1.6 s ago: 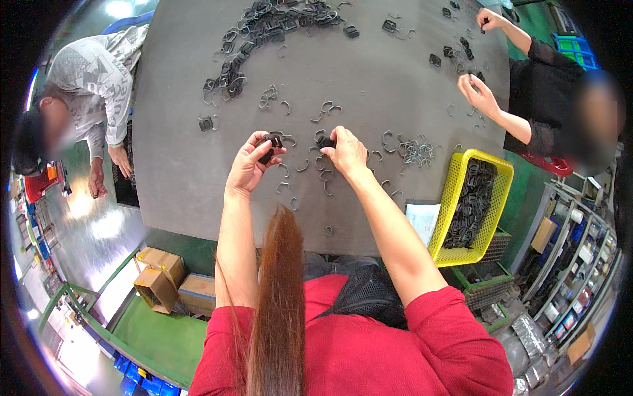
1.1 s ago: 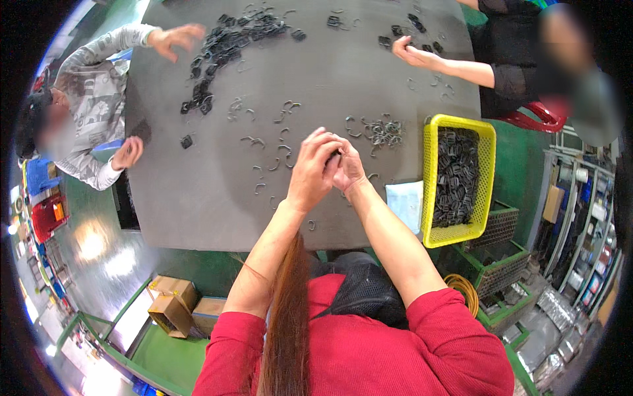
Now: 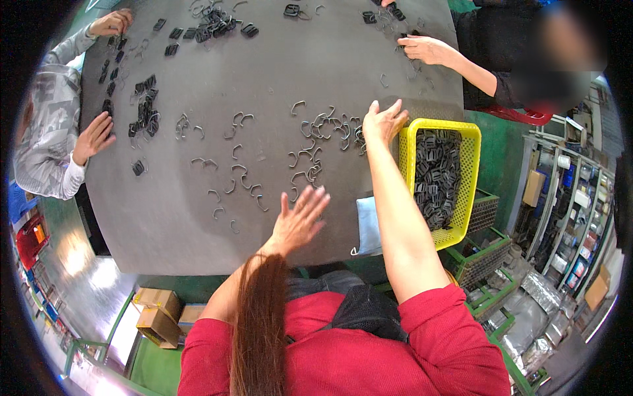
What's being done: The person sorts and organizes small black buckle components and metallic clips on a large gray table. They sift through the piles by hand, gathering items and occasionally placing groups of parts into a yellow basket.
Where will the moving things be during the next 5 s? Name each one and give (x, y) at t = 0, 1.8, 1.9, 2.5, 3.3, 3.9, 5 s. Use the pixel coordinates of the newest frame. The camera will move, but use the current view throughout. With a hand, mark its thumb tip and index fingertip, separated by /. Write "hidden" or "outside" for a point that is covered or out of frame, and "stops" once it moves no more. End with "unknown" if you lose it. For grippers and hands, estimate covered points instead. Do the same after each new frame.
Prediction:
pile of metal clips: (336, 132) (168, 189) stops
bunch of black buckles and clips: hidden (203, 27) (203, 27) (203, 27) (236, 100) (264, 118) (264, 118)
left hand: (321, 222)/(327, 197) (295, 232)/(304, 217) (290, 221)/(298, 204) (175, 115)/(156, 101) (238, 96)/(243, 94) (248, 134)/(256, 123) (234, 121)/(221, 126)
right hand: (376, 103)/(403, 102) (359, 212)/(354, 204) (357, 211)/(352, 204) (278, 91)/(272, 69) (299, 113)/(306, 98) (323, 115)/(330, 115) (322, 98)/(319, 96)

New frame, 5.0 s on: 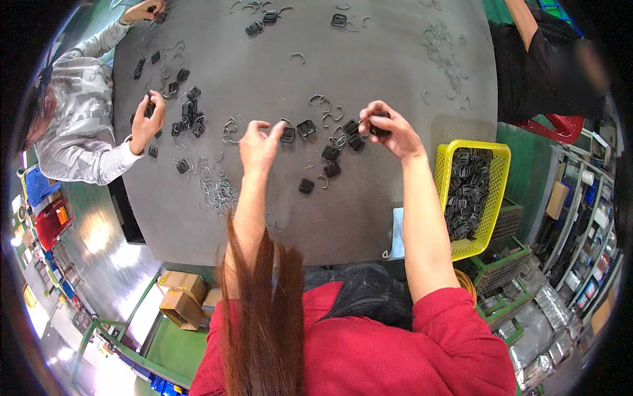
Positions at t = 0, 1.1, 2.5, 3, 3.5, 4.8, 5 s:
bunch of black buckles and clips: (341, 142) (341, 142) (488, 221) hidden hidden hidden hidden
handful of black buckles: (379, 126) (368, 162) (483, 208) hidden hidden hidden hidden
left hand: (284, 127)/(269, 130) (300, 136)/(302, 138) (463, 211)/(460, 181) (254, 53)/(243, 47) (268, 33)/(256, 27) (214, 94)/(217, 96) (226, 77)/(214, 84)
right hand: (371, 115)/(366, 112) (359, 156)/(367, 154) (476, 202)/(486, 198) (284, 45)/(280, 32) outside (290, 59)/(293, 49) (307, 52)/(315, 47)

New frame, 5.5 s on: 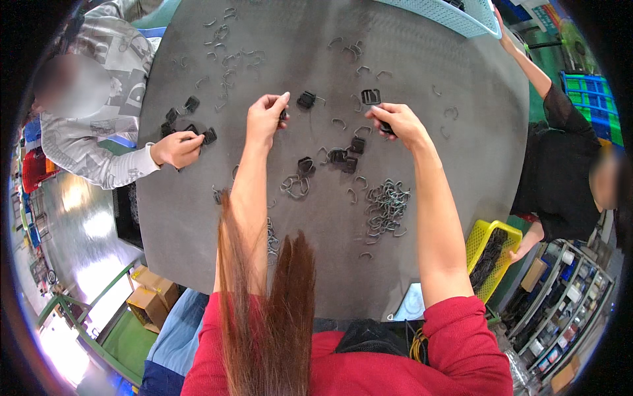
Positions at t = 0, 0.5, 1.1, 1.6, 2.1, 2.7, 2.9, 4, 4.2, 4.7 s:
pile of metal clips: (387, 208) (387, 208) (387, 208) (387, 208) (387, 208) (387, 208) (387, 208) (309, 177) (261, 193) (261, 193)
handful of black buckles: (283, 115) (318, 106) (296, 139) (329, 158) (249, 206) (246, 197) (271, 206) hidden hidden hidden
handful of black buckles: (344, 157) (344, 157) (346, 163) (355, 166) (348, 171) (354, 171) (383, 187) hidden hidden hidden
left hand: (291, 95)/(287, 101) (324, 107)/(306, 102) (305, 125)/(310, 126) (331, 160)/(324, 156) (248, 176)/(252, 184) (246, 192)/(246, 199) (275, 187)/(278, 195) (208, 226)/(192, 222) (209, 223)/(195, 218) unknown
right hand: (376, 113)/(378, 119) (364, 104)/(377, 101) (351, 154)/(362, 147) (354, 167)/(364, 162) (331, 169)/(336, 167) (348, 167)/(353, 167) (379, 180)/(385, 179) (320, 191)/(332, 170) (386, 151)/(405, 143) (291, 87)/(302, 70)

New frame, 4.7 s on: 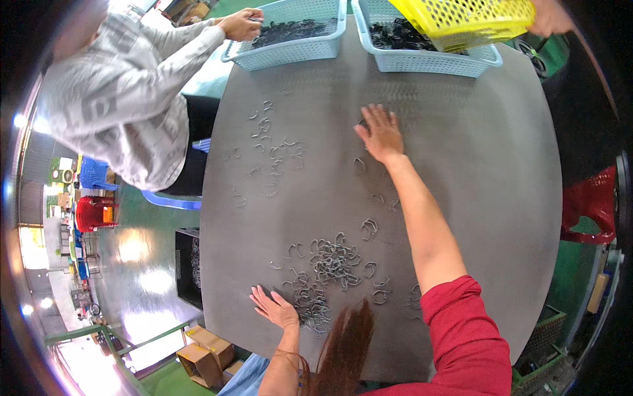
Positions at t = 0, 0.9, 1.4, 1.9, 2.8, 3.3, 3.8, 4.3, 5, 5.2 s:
pile of metal clips: (312, 305) (312, 305) (312, 305) (312, 305) (302, 303) (304, 270) (245, 267) (186, 280) hidden hidden
pile of metal clips: (335, 260) (335, 260) (335, 260) (335, 260) (335, 260) (316, 264) hidden hidden hidden hidden
right hand: (358, 130)/(365, 111) (299, 181)/(299, 158) (245, 140)/(244, 123) (267, 184)/(257, 172) (467, 284)/(482, 271) (331, 255)/(327, 238) (242, 279)/(238, 267) (181, 265)/(178, 254) (294, 232)/(301, 213) (240, 263)/(238, 247)

